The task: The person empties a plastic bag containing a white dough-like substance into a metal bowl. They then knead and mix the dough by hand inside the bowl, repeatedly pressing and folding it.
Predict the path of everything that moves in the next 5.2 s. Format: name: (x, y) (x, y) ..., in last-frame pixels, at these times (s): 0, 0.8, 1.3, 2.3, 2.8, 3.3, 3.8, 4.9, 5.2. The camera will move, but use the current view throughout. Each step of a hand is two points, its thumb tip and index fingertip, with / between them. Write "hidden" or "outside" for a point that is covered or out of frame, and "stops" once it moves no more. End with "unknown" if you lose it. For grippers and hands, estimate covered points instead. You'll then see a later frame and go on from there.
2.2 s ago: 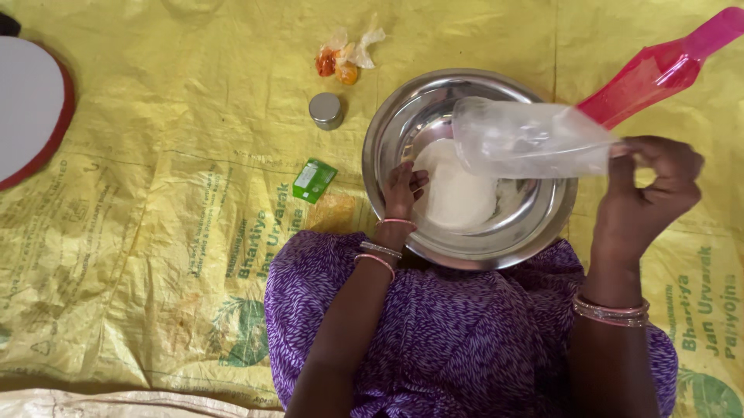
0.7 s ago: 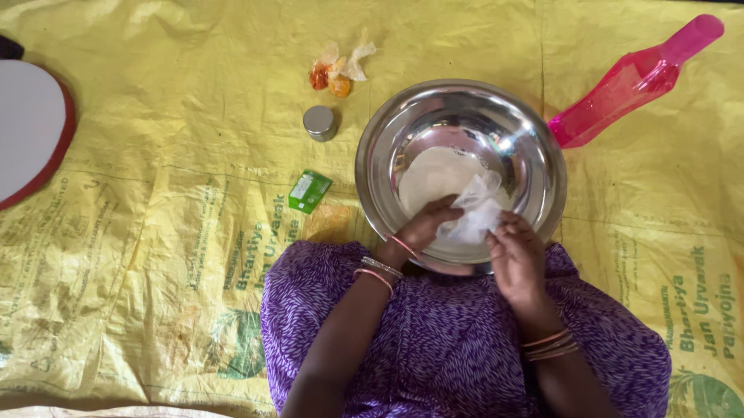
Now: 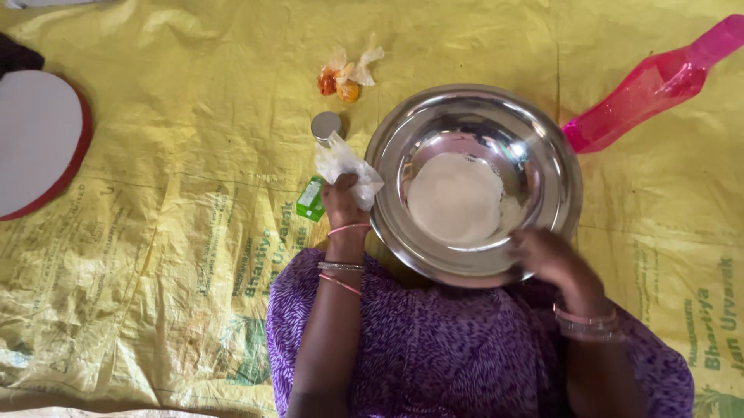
clear plastic bag: (348, 170) (346, 166) (358, 176) (361, 173) (356, 170) (376, 174) (378, 178) (361, 173) (364, 175)
large steel bowl: (473, 185) (463, 184) (459, 185) stops
left hand: (353, 176)/(348, 160) (352, 175)/(347, 160) (357, 182)/(363, 181) (363, 183)/(351, 172) (361, 180)/(344, 170) (376, 190)/(371, 178) (381, 196)/(366, 176) (366, 187)/(354, 166) (370, 191)/(356, 171)
right hand: (507, 255)/(513, 252) (477, 216)/(483, 203) (423, 182)/(423, 166) (465, 242)/(444, 233) (505, 194)/(504, 176) (411, 218)/(409, 193) (494, 207)/(486, 197) (424, 230)/(417, 221) (416, 230)/(418, 231)

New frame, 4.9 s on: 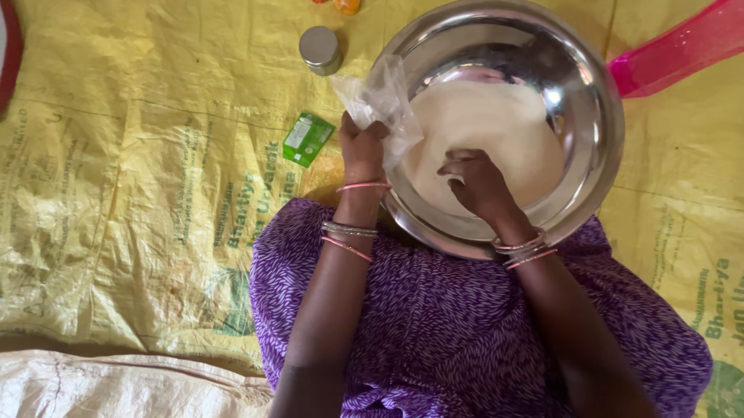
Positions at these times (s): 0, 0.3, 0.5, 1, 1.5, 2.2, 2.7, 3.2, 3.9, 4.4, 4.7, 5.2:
right hand: (450, 182)/(443, 171) (440, 180)/(441, 181) (442, 178)/(442, 180) (445, 165)/(446, 167) (490, 148)/(478, 151) (445, 163)/(456, 161) (443, 147)/(453, 153) (447, 161)/(447, 167) (635, 144)/(637, 140) (631, 151)/(625, 142) (500, 177)/(496, 163) (538, 178)/(527, 171)

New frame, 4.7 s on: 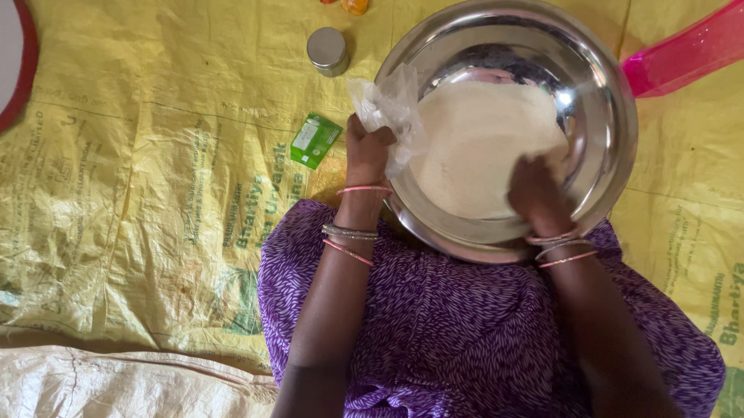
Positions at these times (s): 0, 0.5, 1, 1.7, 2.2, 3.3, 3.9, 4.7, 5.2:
left hand: (392, 131)/(384, 104) (386, 128)/(371, 99) (387, 127)/(369, 99) (388, 124)/(370, 96) (389, 127)/(375, 97) stops
right hand: (509, 174)/(505, 160) (548, 176)/(537, 169) (507, 165)/(509, 145) (500, 210)/(484, 200) (475, 210)/(449, 190) (470, 212)/(459, 190) (592, 129)/(584, 109) (507, 182)/(502, 174) (482, 207)/(480, 204)

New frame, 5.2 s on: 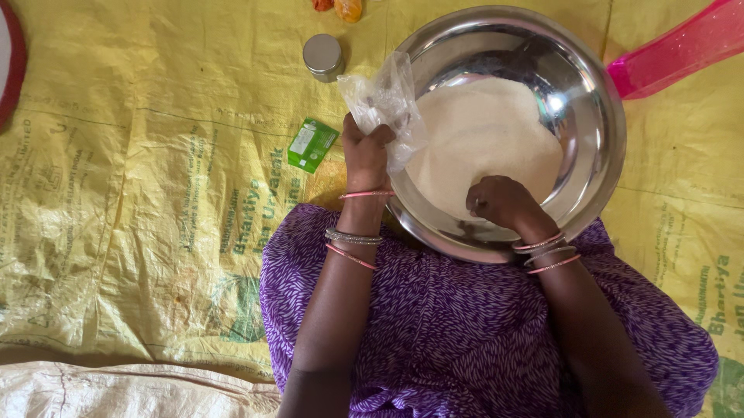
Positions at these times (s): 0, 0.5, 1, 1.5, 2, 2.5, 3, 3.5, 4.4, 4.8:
right hand: (476, 211)/(474, 208) (496, 180)/(498, 177) (489, 167)/(482, 159) (497, 152)/(500, 151) (528, 144)/(511, 151) (497, 181)/(497, 179) (536, 164)/(534, 137) (508, 160)/(501, 130) (518, 121)/(524, 98) (434, 119)/(432, 99)

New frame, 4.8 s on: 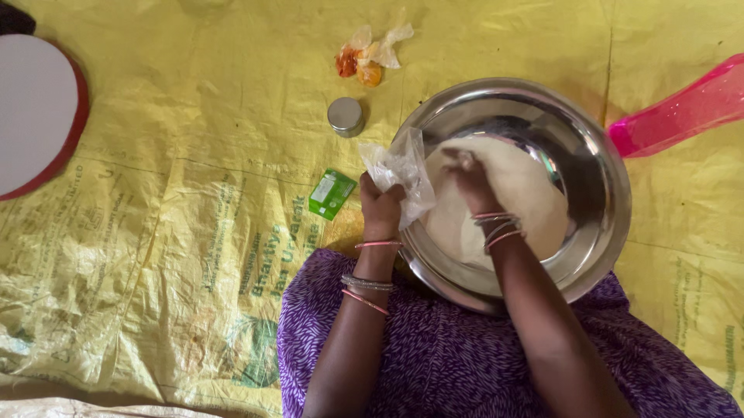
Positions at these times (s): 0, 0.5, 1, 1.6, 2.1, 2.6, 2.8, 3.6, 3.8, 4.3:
right hand: (446, 173)/(444, 155) (518, 248)/(505, 242) (608, 191)/(609, 182) (560, 221)/(564, 201) (540, 197)/(553, 175) (492, 235)/(486, 232) (483, 232)/(480, 232) (506, 213)/(497, 216) (506, 214)/(497, 215) (525, 213)/(532, 211)

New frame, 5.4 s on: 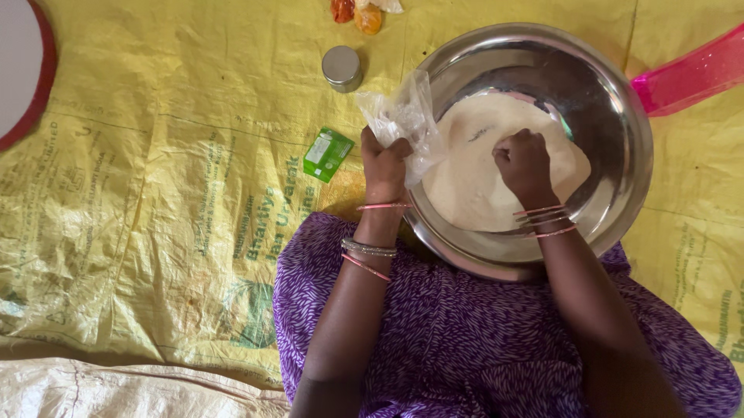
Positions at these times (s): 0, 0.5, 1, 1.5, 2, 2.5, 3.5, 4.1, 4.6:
right hand: (497, 152)/(496, 155) (497, 154)/(499, 156) (525, 149)/(519, 153) (550, 166)/(536, 162) (499, 155)/(497, 155) (505, 147)/(504, 147) (538, 158)/(523, 160) (546, 154)/(545, 156) (565, 146)/(556, 149)

